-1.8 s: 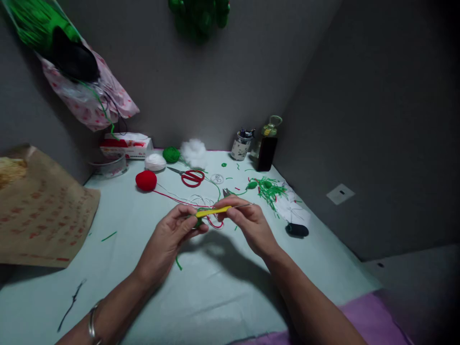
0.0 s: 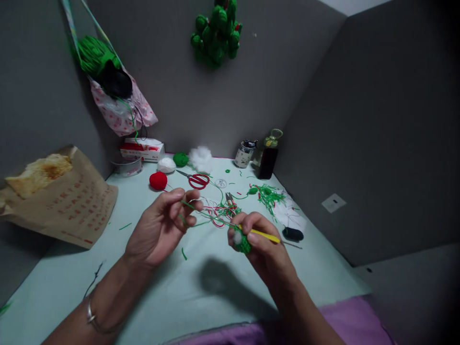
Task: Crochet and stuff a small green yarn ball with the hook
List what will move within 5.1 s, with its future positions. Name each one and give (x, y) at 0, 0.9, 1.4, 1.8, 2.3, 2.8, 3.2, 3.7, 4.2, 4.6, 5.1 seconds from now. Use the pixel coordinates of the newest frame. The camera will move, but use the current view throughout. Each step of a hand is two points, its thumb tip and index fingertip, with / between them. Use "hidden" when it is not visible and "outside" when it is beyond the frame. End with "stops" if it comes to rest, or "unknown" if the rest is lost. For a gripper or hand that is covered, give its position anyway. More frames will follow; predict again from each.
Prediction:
yellow-handled crochet hook: (264, 236) (264, 220) (257, 237) (254, 219) (244, 204) (243, 198) (250, 195) (248, 198) (243, 211) (225, 236) (249, 201)
small green crocheted ball: (242, 242) (237, 211) (229, 225) (224, 211) (211, 207) (210, 210) (210, 213) (207, 213) (206, 214) (213, 214) (204, 214)
left hand: (186, 193)/(170, 215) (231, 216)/(229, 190) (229, 231)/(239, 200) (226, 214)/(220, 182) (213, 209)/(205, 184) (211, 215)/(209, 189) (210, 219)/(213, 193) (208, 218)/(212, 196) (206, 219)/(209, 196) (214, 215)/(211, 200) (205, 217)/(211, 197)
right hand: (246, 234)/(247, 233) (243, 207)/(240, 201) (236, 218)/(231, 211) (234, 207)/(228, 197) (228, 202)/(224, 199) (231, 199)/(225, 196) (240, 198)/(231, 200) (234, 202)/(225, 202) (223, 211)/(213, 209) (215, 225)/(206, 209) (235, 203)/(228, 202)

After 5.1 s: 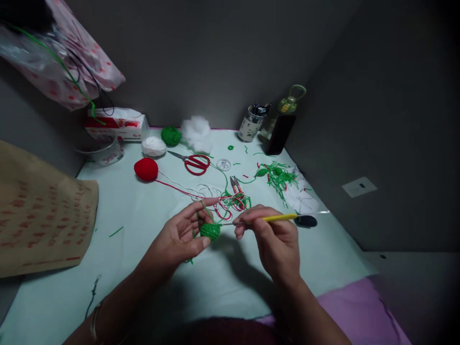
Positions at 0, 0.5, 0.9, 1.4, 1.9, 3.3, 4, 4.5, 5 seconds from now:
yellow-handled crochet hook: (277, 218) (264, 224) (265, 218) (264, 223) (260, 218) (265, 209) (271, 251) (270, 263) (269, 224)
small green crocheted ball: (210, 231) (219, 233) (218, 233) (214, 243) (210, 237) (213, 234) (211, 233) (216, 237) (207, 244)
left hand: (213, 239)/(216, 201) (216, 238)/(219, 198) (216, 240)/(220, 197) (210, 247)/(229, 202) (204, 236)/(226, 201) (216, 242)/(214, 194) (215, 239)/(212, 194) (216, 239)/(219, 202) (209, 254)/(219, 208)
right hand: (254, 218)/(244, 220) (244, 221)/(234, 221) (243, 218)/(235, 216) (237, 225)/(229, 225) (241, 218)/(233, 218) (247, 215)/(236, 221) (232, 243)/(218, 242) (234, 247)/(226, 240) (248, 228)/(239, 229)

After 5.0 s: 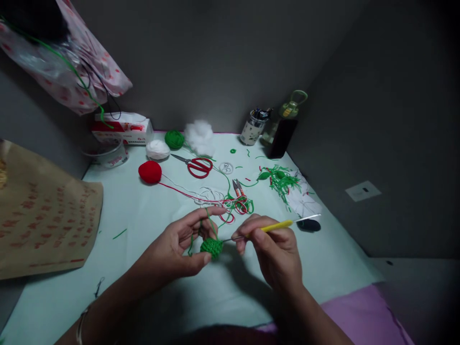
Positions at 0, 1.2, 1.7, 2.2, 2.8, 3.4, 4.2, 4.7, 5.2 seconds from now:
yellow-handled crochet hook: (274, 227) (276, 234) (264, 229) (259, 219) (263, 220) (262, 214) (251, 226) (252, 299) (242, 297)
small green crocheted ball: (211, 246) (225, 243) (217, 235) (209, 238) (209, 239) (210, 237) (211, 238) (218, 232) (226, 238)
left hand: (214, 257)/(223, 211) (223, 247)/(226, 207) (221, 245)/(218, 201) (215, 243)/(221, 203) (209, 239)/(229, 217) (206, 237)/(230, 223) (211, 239)/(227, 224) (215, 235)/(218, 198) (219, 236)/(212, 202)
right hand: (253, 231)/(244, 232) (250, 229)/(238, 229) (235, 228)/(225, 225) (240, 223)/(232, 226) (240, 228)/(229, 233) (242, 222)/(232, 229) (230, 235)/(221, 241) (230, 257)/(216, 257) (225, 258)/(210, 263)

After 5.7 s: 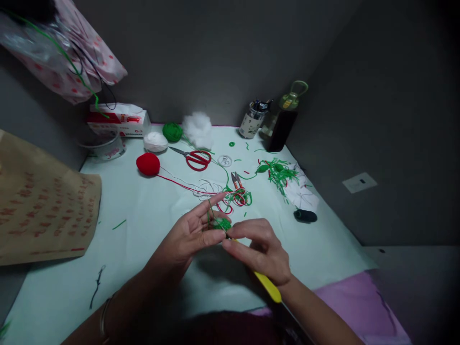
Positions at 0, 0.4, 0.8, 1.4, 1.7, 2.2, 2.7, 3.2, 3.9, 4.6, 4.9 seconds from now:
yellow-handled crochet hook: (264, 279) (285, 250) (274, 226) (268, 217) (268, 219) (276, 246) (269, 218) (272, 217) (272, 272) (277, 228) (271, 226)
small green crocheted ball: (221, 226) (216, 227) (214, 236) (213, 235) (210, 242) (224, 236) (220, 236) (216, 237) (220, 235) (212, 236) (217, 231)
left hand: (226, 230)/(227, 194) (222, 234)/(221, 194) (217, 233)/(224, 203) (216, 235)/(222, 206) (214, 228)/(230, 208) (228, 239)/(230, 201) (233, 246)/(226, 195) (229, 249)/(228, 202) (226, 235)/(228, 206) (222, 243)/(225, 206) (225, 235)/(216, 196)
right hand: (231, 247)/(221, 243) (248, 243)/(239, 236) (249, 229)/(241, 227) (251, 220)/(243, 222) (250, 224)/(243, 223) (241, 236)/(233, 230) (248, 221)/(241, 222) (252, 225)/(240, 229) (238, 250)/(228, 240) (256, 229)/(248, 228) (253, 223)/(246, 223)

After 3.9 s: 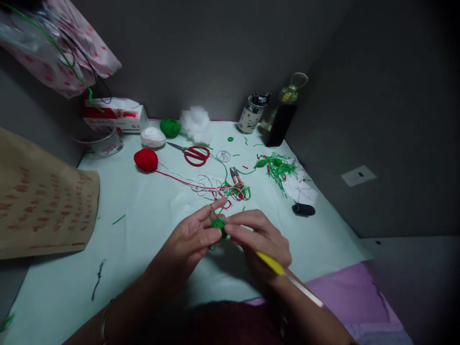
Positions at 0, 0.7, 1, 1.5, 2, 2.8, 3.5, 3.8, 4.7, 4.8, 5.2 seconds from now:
yellow-handled crochet hook: (269, 261) (274, 219) (269, 218) (275, 222) (256, 254) (263, 219) (268, 208) (266, 207) (274, 217) (274, 227) (258, 286)
left hand: (223, 227)/(226, 199) (220, 234)/(223, 199) (223, 227)/(214, 190) (226, 226)/(214, 190) (227, 229)/(223, 196) (225, 236)/(221, 199) (230, 239)/(225, 201) (230, 239)/(224, 198) (225, 230)/(220, 200) (225, 230)/(219, 200) (222, 223)/(218, 197)
right hand: (236, 241)/(225, 231) (253, 221)/(246, 220) (250, 215)/(243, 215) (252, 219)/(245, 216) (230, 231)/(224, 220) (239, 220)/(230, 219) (250, 215)/(240, 221) (249, 212)/(239, 217) (248, 220)/(234, 225) (244, 225)/(230, 228) (226, 243)/(214, 236)

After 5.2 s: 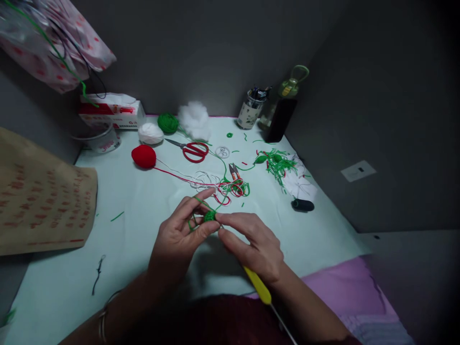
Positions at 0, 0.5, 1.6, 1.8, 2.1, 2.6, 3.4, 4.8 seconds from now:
yellow-handled crochet hook: (255, 280) (260, 279) (251, 254) (276, 217) (272, 211) (263, 216) (268, 200) hidden
small green crocheted ball: (210, 218) (218, 228) (219, 230) (210, 226) (218, 232) (218, 228) (216, 222) (215, 215)
left hand: (220, 218)/(216, 193) (219, 221)/(229, 203) (219, 218)/(222, 195) (210, 212)/(221, 198) (218, 223)/(223, 198) (226, 228)/(225, 196) (227, 229)/(224, 196) (217, 212)/(215, 191)
right hand: (224, 238)/(211, 231) (227, 243)/(218, 238) (230, 229)/(218, 218) (249, 216)/(238, 213) (248, 213)/(236, 214) (237, 214)/(228, 212) (252, 206)/(241, 210) unknown

